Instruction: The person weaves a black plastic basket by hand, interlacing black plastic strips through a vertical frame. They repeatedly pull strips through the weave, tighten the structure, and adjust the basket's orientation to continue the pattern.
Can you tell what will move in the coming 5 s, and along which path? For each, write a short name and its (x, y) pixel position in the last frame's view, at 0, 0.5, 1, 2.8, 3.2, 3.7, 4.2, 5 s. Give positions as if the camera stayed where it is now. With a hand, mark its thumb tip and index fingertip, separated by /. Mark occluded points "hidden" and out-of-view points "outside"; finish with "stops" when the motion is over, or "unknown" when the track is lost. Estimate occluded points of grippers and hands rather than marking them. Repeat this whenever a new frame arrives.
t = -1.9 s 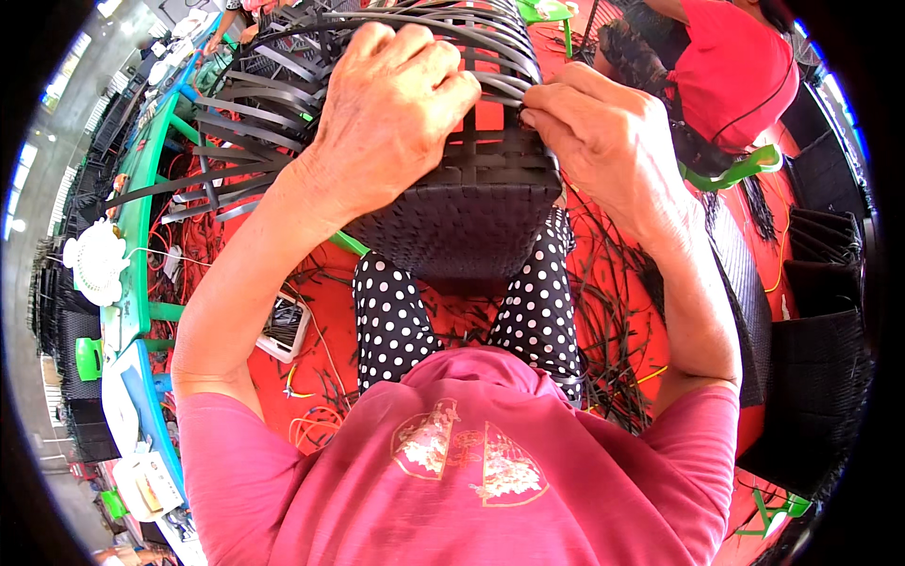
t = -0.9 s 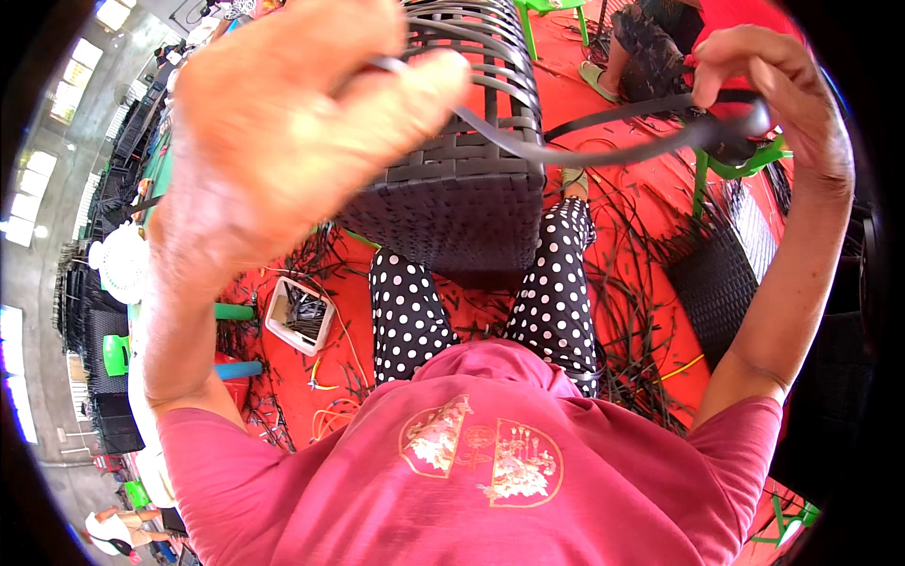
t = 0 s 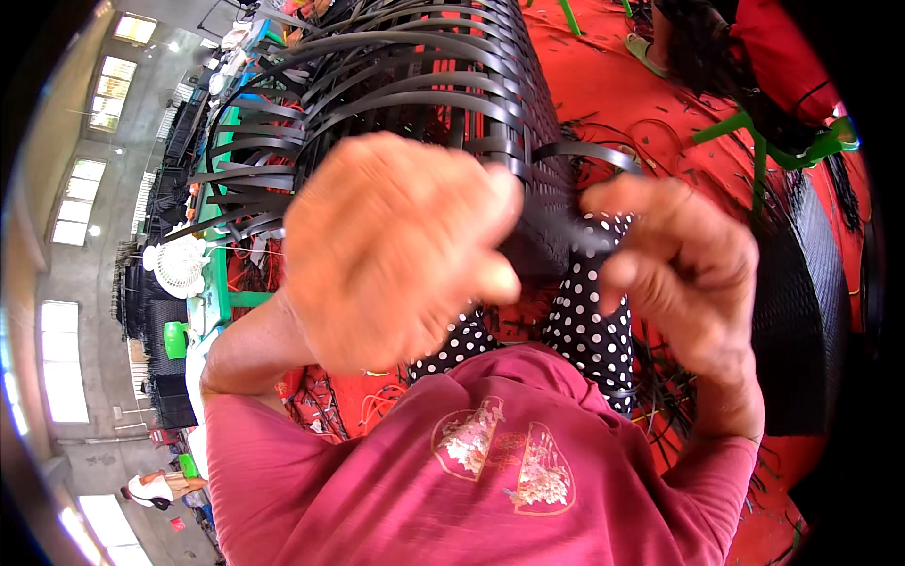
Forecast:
black woven plastic basket: (438, 120) (473, 146) (485, 139) (388, 171) (370, 188) (402, 193) (342, 204) (341, 198)
black plastic weaving strip: (573, 229) (562, 155) (562, 141) (539, 141) (498, 138) (429, 133) (330, 123) (310, 139)
left hand: (493, 255)/(494, 196) (459, 148)/(456, 115) (460, 143)/(464, 108) (378, 97)/(371, 86) (364, 135)/(357, 121) (418, 128)/(428, 114) (301, 124)/(306, 129) (283, 139)/(294, 134)
right hand: (607, 255)/(595, 221) (604, 168)/(596, 180) (591, 143)/(583, 161) (546, 75)/(567, 53) (446, 79)/(450, 72) (425, 117)/(432, 116) (354, 111)/(360, 113) (320, 129)/(325, 127)

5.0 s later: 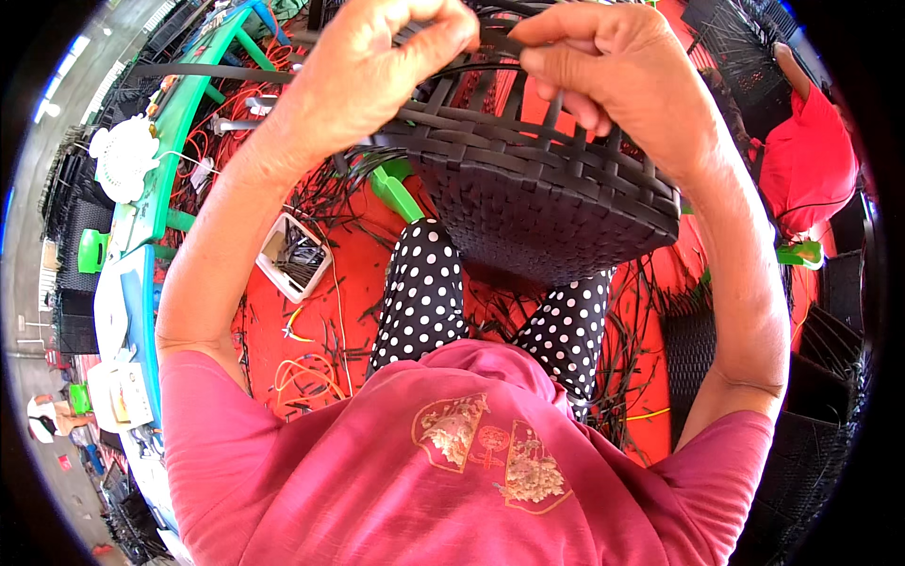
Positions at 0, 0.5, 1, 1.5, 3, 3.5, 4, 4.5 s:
black plastic weaving strip: (492, 64) (477, 97) (316, 100) hidden hidden hidden hidden hidden
black plastic weaving strip: hidden hidden hidden hidden (602, 80) (733, 135) (743, 168) (747, 211)
left hand: (465, 43)/(462, 46) (456, 92)/(462, 90) (132, 82)/(131, 77) (300, 72)/(331, 49) (519, 48)/(521, 32) outside (608, 59)/(600, 56) (679, 122)/(670, 115)
right hand: (528, 65)/(513, 64) (508, 96)/(510, 108) (546, 218)/(536, 144) (563, 217)/(572, 164) (659, 143)/(658, 120) (762, 55)/(713, 19) (797, 182)/(750, 174) (769, 166)/(754, 168)

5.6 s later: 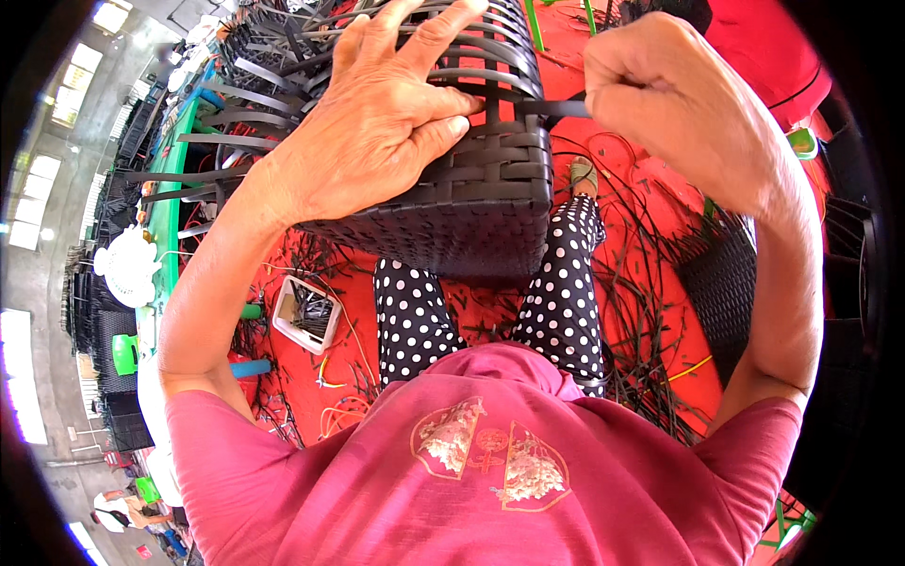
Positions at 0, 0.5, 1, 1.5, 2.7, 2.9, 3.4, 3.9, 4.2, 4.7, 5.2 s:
black woven plastic basket: (445, 156) (433, 154) (425, 156) (401, 166) (396, 176) (388, 169) (389, 168) (368, 169) (392, 163) (384, 168) (393, 170)
black plastic weaving strip: (559, 108) (550, 109) (709, 55) (714, 9) (707, 39) (365, 78) (380, 112) (360, 97) (381, 110) (420, 68) (372, 126)
left hand: (462, 126)/(447, 116) (444, 78)/(440, 69) (394, 120)/(397, 107) (364, 48)/(361, 58) (378, 91)/(377, 81) (336, 65)/(339, 70) (348, 116)/(354, 98) (347, 118)/(344, 107) (345, 132)/(353, 114) (352, 124)/(359, 106) (361, 129)/(365, 112)
right hand: (597, 109)/(616, 114) (553, 48)/(563, 62) (473, 83)/(489, 93) (427, 98)/(430, 88) (407, 63)/(380, 68) (388, 78)/(359, 81) (398, 90)/(407, 86) (392, 84)/(428, 83) (408, 90)/(442, 84) (386, 86)/(408, 92) (378, 100)/(381, 106)

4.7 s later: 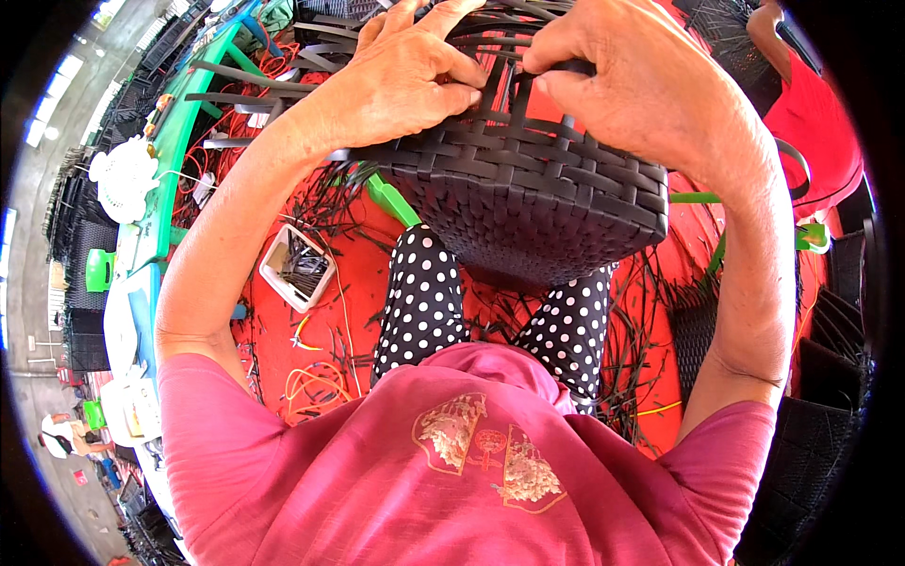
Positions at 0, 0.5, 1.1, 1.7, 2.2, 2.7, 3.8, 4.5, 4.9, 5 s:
black plastic weaving strip: (566, 67) (482, 99) (488, 80) (430, 38) (440, 92) (426, 91) (454, 80) (430, 81) (423, 88) (424, 87)
left hand: (455, 89)/(462, 74) (462, 97)/(464, 82) (463, 87)/(463, 74) (402, 45)/(405, 31) (406, 84)/(396, 77) (394, 94)/(404, 80) (413, 90)/(401, 86) (413, 83)/(414, 84) (396, 91)/(400, 78) (398, 90)/(401, 84)
right hand: (572, 76)/(569, 87) (518, 78)/(507, 84) (504, 79)/(492, 60) (459, 57)/(459, 58) (468, 97)/(466, 104) (458, 97)/(450, 96) (472, 80)/(460, 74) (452, 87)/(444, 84) (437, 85)/(426, 78) (436, 83)/(430, 70)

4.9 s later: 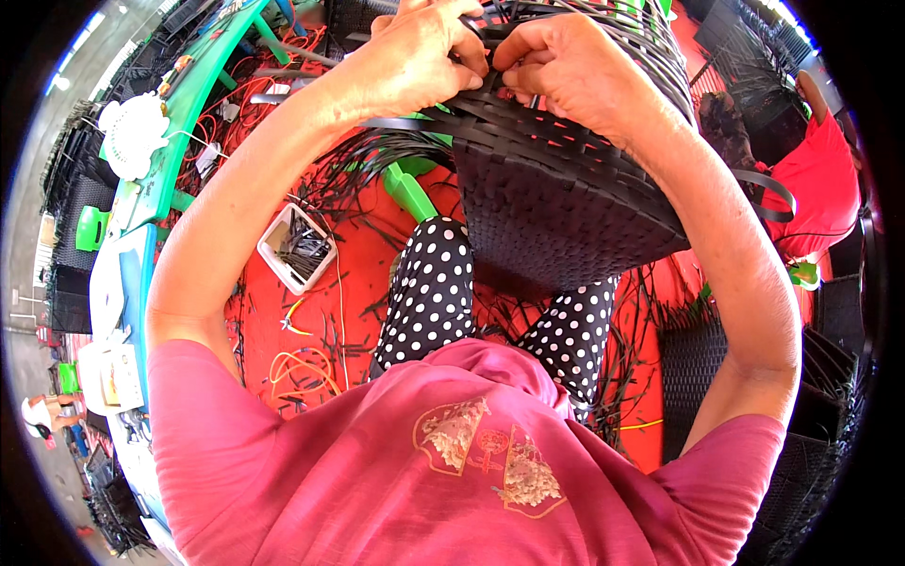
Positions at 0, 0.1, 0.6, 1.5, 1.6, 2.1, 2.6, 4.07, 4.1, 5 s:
black woven plastic basket: (559, 156) (561, 156) (570, 141) (584, 162) (585, 158) (582, 160) (603, 158) stops
black plastic weaving strip: (492, 81) (495, 80) (331, 73) hidden hidden hidden hidden hidden hidden hidden
black plastic weaving strip: hidden hidden hidden hidden hidden hidden (667, 94) (673, 42) (712, 88) (734, 166)
left hand: (464, 79)/(468, 67) (468, 78)/(471, 73) (174, 73)/(192, 68) (609, 108)/(621, 96) (602, 91)/(607, 83) (610, 89)/(625, 79) (640, 76)/(646, 71) outside outside (734, 85)/(742, 75)
right hand: (510, 81)/(497, 73) (512, 79)/(504, 66) (531, 250)/(522, 212) (665, 135)/(667, 129) (675, 129)/(671, 126) (667, 141)/(674, 139) (699, 119)/(685, 107) (730, 82)/(702, 101) (736, 71)/(701, 93) (767, 164)/(753, 126)

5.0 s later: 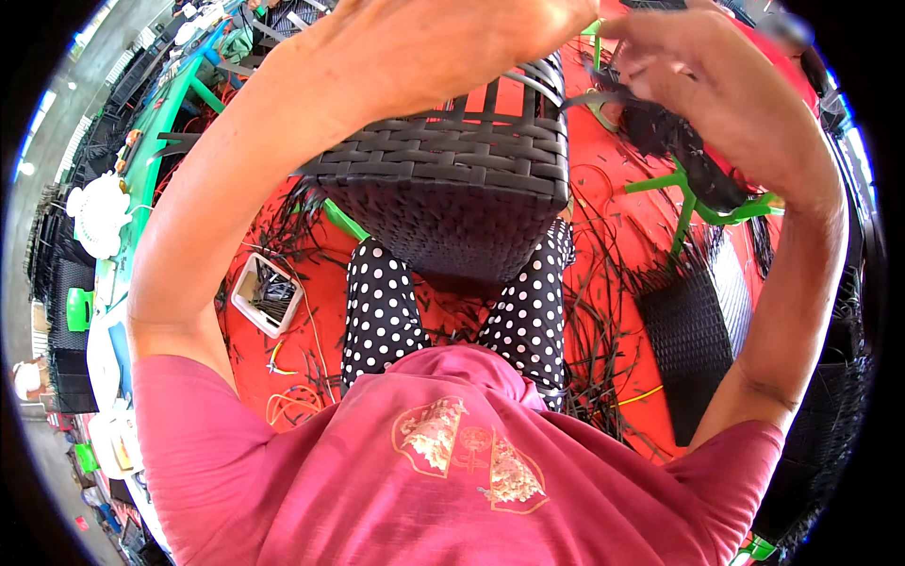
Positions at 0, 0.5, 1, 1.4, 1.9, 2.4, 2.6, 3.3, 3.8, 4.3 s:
black woven plastic basket: (445, 149) (445, 149) (445, 149) (467, 139) (451, 146) (439, 135) (439, 135) (425, 143) (423, 151) (404, 149)
black plastic weaving strip: (594, 98) (640, 102) (562, 116) (545, 105) (704, 115) (563, 87) (452, 50) (442, 105) (434, 86) (388, 57)
left hand: (555, 10)/outside (558, 48)/(552, 33) (536, 127)/(546, 90) (460, 123)/(470, 103) (473, 97)/(458, 88) (444, 44)/(427, 46) (440, 27)/(438, 41) (431, 98)/(421, 93) (411, 70)/(414, 68) (333, 89)/(360, 86)
right hand: (636, 79)/(615, 47) (672, 55)/outside (592, 125)/(584, 89) (597, 126)/(591, 107) (560, 115)/(554, 102) (580, 77)/(563, 36) (464, 73)/(453, 63) (471, 99)/(474, 98) (449, 77)/(447, 70) (404, 40)/(410, 36)

